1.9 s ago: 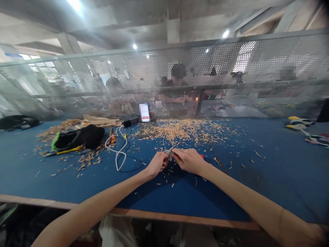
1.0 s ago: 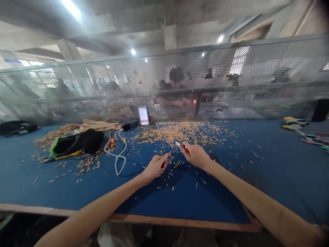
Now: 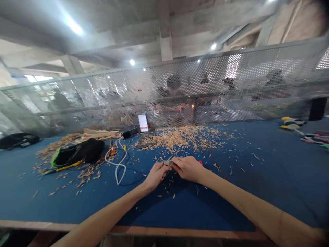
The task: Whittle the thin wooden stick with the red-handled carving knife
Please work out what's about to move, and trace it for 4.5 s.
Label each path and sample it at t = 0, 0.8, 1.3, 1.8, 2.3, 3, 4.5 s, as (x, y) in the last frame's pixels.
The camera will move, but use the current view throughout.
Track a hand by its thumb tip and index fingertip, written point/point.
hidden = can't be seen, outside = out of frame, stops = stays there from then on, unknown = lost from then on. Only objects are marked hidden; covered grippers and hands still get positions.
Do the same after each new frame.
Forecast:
red-handled carving knife: (177, 164) (178, 162) (176, 166) (210, 144) (174, 166) (187, 151) (176, 164)
right hand: (172, 164)/(173, 164) (173, 162)/(173, 162) (170, 166)/(171, 166) (201, 139)/(203, 142) (167, 166)/(169, 167) (181, 149)/(182, 151) (169, 164)/(172, 165)

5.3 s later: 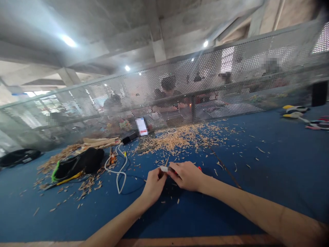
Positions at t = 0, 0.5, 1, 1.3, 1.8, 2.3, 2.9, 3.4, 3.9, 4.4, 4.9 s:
red-handled carving knife: (175, 171) (174, 170) (175, 168) (191, 151) (176, 169) (177, 168) (204, 143) (177, 169) (205, 135) (177, 170) (176, 168)
left hand: (169, 170)/(167, 176) (167, 170)/(167, 176) (167, 178)/(163, 179) (164, 175)/(158, 178) (165, 169)/(164, 178) (167, 169)/(163, 179) (166, 170)/(159, 180) (167, 170)/(164, 180) (166, 173)/(162, 183) (164, 173)/(165, 180) (163, 171)/(166, 178)
right hand: (168, 172)/(171, 171) (169, 171)/(171, 172) (168, 171)/(172, 170) (181, 151)/(184, 151) (168, 169)/(171, 168) (171, 168)/(173, 165) (194, 141)/(196, 142) (169, 170)/(173, 168) (197, 136)/(199, 140) (172, 169)/(173, 167) (169, 171)/(173, 170)

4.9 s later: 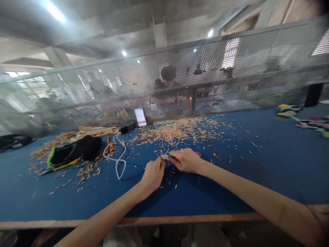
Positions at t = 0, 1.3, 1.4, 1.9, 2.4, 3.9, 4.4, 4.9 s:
red-handled carving knife: (175, 158) (183, 157) (182, 157) (183, 157) (184, 158) (184, 158) (178, 160) (178, 163)
thin wooden stick: (164, 156) (169, 163) (170, 162) (171, 162) (171, 163) (171, 163) (166, 161) (167, 160)
left hand: (162, 161)/(165, 167) (167, 165)/(165, 174) (167, 166)/(165, 174) (172, 165)/(166, 176) (173, 165)/(168, 174) (177, 167)/(170, 180) (174, 162)/(166, 170) (176, 162)/(168, 169)
right hand: (168, 160)/(171, 160) (173, 161)/(174, 161) (173, 162)/(174, 163) (172, 159)/(184, 161) (171, 163)/(175, 166) (170, 162)/(173, 167) (173, 161)/(171, 159) (172, 163)/(171, 160)

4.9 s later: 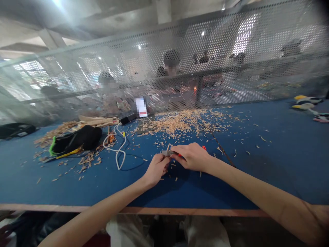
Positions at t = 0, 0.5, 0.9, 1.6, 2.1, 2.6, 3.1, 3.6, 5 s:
red-handled carving knife: (178, 155) (191, 128) (177, 152) (185, 133) (177, 155) (210, 117) (179, 145) (172, 158) (184, 140)
thin wooden stick: (167, 152) (166, 154) (165, 154) (166, 158) (166, 156) (164, 153) (158, 154) stops
left hand: (176, 155)/(167, 162) (173, 157)/(164, 164) (173, 155)/(167, 162) (173, 159)/(168, 167) (172, 158)/(168, 166) (171, 153)/(165, 161) (175, 163)/(159, 164) (172, 168)/(166, 168) (166, 165)/(155, 166)
right hand: (172, 155)/(171, 152) (186, 131)/(186, 133) (170, 153)/(171, 153) (181, 135)/(182, 137) (169, 158)/(172, 157) (203, 115)/(203, 120) (172, 145)/(173, 146) (165, 161)/(168, 161) (175, 143)/(178, 140)

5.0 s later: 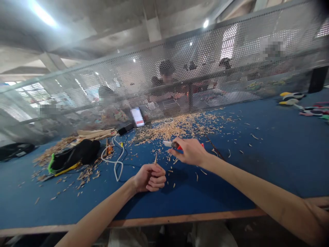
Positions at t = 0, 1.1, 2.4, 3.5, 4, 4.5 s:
red-handled carving knife: (178, 145) (169, 163) (177, 151) (174, 161) (175, 154) (197, 125)
thin wooden stick: (155, 161) (157, 160) (159, 163) (162, 162) (160, 161) (156, 160)
left hand: (161, 172)/(152, 174) (167, 163)/(159, 170) (166, 174)/(158, 171) (169, 172)/(163, 172) (168, 172)/(159, 167) (166, 172)/(156, 168)
right hand: (170, 149)/(173, 146) (164, 164)/(163, 163) (173, 147)/(174, 146) (167, 163)/(170, 161) (168, 159)/(170, 154) (190, 128)/(191, 129)

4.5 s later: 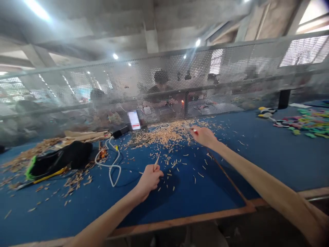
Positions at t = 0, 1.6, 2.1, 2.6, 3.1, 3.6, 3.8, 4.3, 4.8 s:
red-handled carving knife: (195, 131) (183, 143) (174, 161) (207, 131) (178, 158) (180, 156) stops
thin wooden stick: (156, 163) hidden (162, 165) (165, 168) (165, 168) (166, 167) (167, 167) (165, 165) (165, 163)
right hand: (189, 134)/(189, 135) (180, 143)/(180, 144) (167, 167)/(169, 164) (202, 126)/(204, 129) (166, 163)/(168, 164) (167, 162)/(172, 164) (167, 162)/(173, 163) (168, 159)/(170, 163) (169, 157)/(170, 159)

